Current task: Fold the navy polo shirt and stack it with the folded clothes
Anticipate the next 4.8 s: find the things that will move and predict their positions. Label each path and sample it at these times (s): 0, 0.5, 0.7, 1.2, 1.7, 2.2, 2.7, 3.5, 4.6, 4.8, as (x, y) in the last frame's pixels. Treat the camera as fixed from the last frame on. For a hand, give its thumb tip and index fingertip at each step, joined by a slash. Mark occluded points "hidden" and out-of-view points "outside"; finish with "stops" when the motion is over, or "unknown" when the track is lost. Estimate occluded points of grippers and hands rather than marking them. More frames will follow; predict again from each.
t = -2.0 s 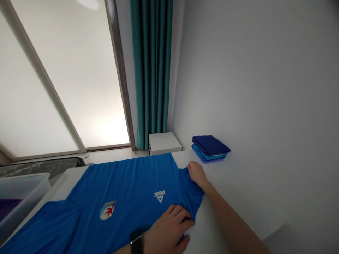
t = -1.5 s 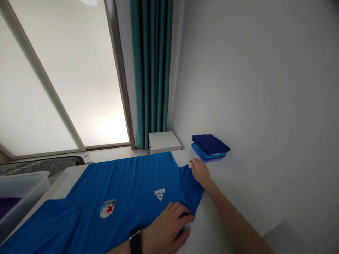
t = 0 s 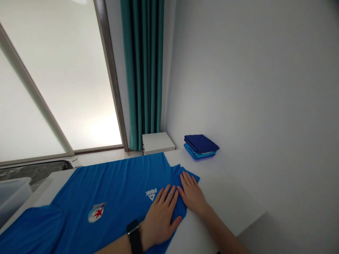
blue T-shirt with chest logos: (120, 202) (120, 202) (120, 202) (120, 202) (120, 202) (120, 202) (120, 202) (123, 207) (130, 208) (130, 208)
left hand: (181, 217)/(180, 192) (157, 202)/(159, 183) (122, 193)/(125, 179) (91, 202)/(90, 188) (84, 227)/(84, 207) (103, 184)/(104, 173) (106, 179)/(105, 170) (92, 167)/(88, 169) (81, 168)/(81, 166) (80, 167)/(79, 167)
right hand: (178, 186)/(180, 175) (177, 182)/(176, 172) (158, 183)/(157, 173) (151, 185)/(153, 172) (156, 201)/(158, 184) (145, 170)/(148, 162) (156, 161)/(161, 154) (150, 165)/(151, 160) (150, 166)/(150, 161) (148, 168)/(149, 161)

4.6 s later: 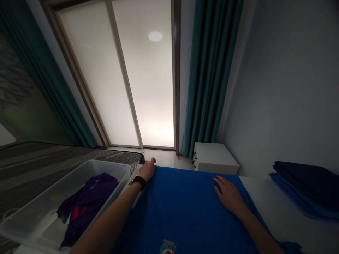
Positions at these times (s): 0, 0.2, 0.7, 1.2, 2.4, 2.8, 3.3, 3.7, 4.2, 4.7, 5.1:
blue T-shirt with chest logos: (193, 229) (193, 229) (193, 234) (193, 234) (194, 231) (192, 232) (196, 232) (191, 225) (189, 219) stops
left hand: (155, 166)/(154, 163) (154, 164)/(153, 164) (150, 175)/(151, 173) (147, 177)/(148, 174) (157, 166)/(159, 166) (154, 162)/(156, 162) (163, 164)/(167, 162) (229, 186)/(232, 178) (234, 188)/(232, 178) (229, 184)/(226, 177) (229, 184)/(226, 176)
right hand: (216, 187)/(213, 179) (214, 188)/(212, 179) (212, 192)/(212, 179) (215, 202)/(215, 187) (239, 178)/(241, 181) (242, 178)/(240, 176) (241, 179)/(237, 174) (242, 187)/(239, 175) (245, 181)/(240, 183) (238, 185)/(237, 187) (249, 181)/(248, 185)

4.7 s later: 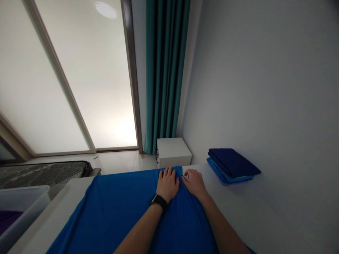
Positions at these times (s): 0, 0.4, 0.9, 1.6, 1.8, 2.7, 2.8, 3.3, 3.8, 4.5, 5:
blue T-shirt with chest logos: (135, 229) (135, 230) (135, 231) (135, 231) (134, 231) (137, 225) (136, 226) (138, 228) (139, 229) (141, 247) (128, 248)
left hand: (178, 177)/(177, 170) (177, 178)/(176, 170) (173, 175)/(175, 176) (171, 176)/(171, 178) (173, 173)/(172, 174) (175, 163)/(175, 164) (175, 159)/(174, 162) (177, 170)/(178, 165) (172, 163)/(173, 164) (97, 180)/(100, 179) (98, 177)/(97, 180)
right hand: (185, 176)/(185, 177) (193, 170)/(192, 173) (185, 174)/(187, 176) (181, 178)/(179, 171) (180, 181)/(174, 175) (179, 184)/(174, 178) (181, 183)/(176, 174) (196, 172)/(193, 166) (196, 174)/(193, 170) (191, 176)/(191, 176) (188, 167)/(188, 170)

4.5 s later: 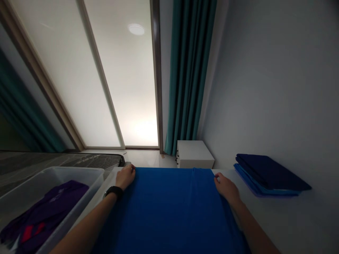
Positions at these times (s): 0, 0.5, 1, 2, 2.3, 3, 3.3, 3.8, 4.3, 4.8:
blue T-shirt with chest logos: (174, 229) (167, 225) (168, 224) (172, 225) stops
left hand: (133, 170)/(135, 169) (134, 167)/(133, 170) (130, 166)/(130, 166) (136, 174)/(133, 167) (140, 174)/(137, 165) (151, 181)/(150, 170) (153, 181)/(152, 171) (149, 191)/(147, 178) (150, 186)/(149, 174) (160, 236)/(164, 208)
right hand: (216, 179)/(216, 179) (212, 170)/(212, 173) (213, 170)/(213, 168) (195, 178)/(199, 169) (194, 179)/(201, 171) (187, 186)/(191, 175) (187, 180)/(190, 170) (188, 192)/(193, 180) (187, 190)/(190, 177) (180, 232)/(184, 205)

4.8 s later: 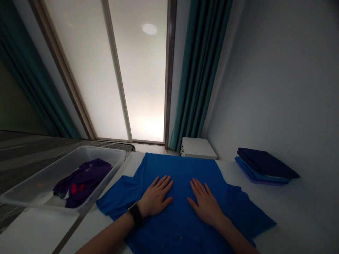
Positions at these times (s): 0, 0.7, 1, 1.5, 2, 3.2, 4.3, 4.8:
blue T-shirt with chest logos: (182, 190) (182, 190) (182, 190) (182, 190) (182, 198) stops
left hand: (172, 199)/(175, 181) (177, 223)/(179, 198) (177, 225)/(180, 198) (177, 249)/(182, 213) outside outside (161, 250)/(172, 224) (162, 253)/(172, 227)
right hand: (187, 197)/(190, 182) (185, 216)/(188, 194) (184, 220)/(187, 197) (189, 233)/(187, 208) outside/(209, 248) outside/(214, 233) outside/(185, 226) outside/(185, 228)

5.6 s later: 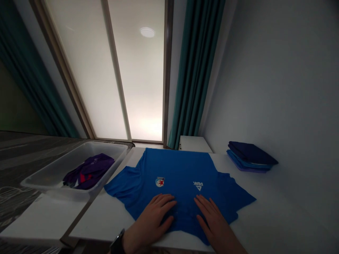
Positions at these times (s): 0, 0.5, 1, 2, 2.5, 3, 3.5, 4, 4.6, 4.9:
left hand: (170, 217)/(179, 204) (225, 203)/(223, 199) (232, 214)/(227, 190) (231, 214)/(227, 193) (224, 197)/(224, 185) (197, 162)/(198, 162) (207, 196)/(207, 193) (203, 198)/(202, 199) (196, 180)/(196, 181) (192, 181)/(192, 184)
right hand: (197, 216)/(192, 200) (232, 216)/(222, 203) (243, 225)/(229, 210) (258, 199)/(257, 199) (253, 191)/(251, 192) (206, 188)/(199, 182) (235, 193)/(230, 193) (230, 207)/(231, 206) (236, 213)/(234, 212) (235, 216)/(232, 214)

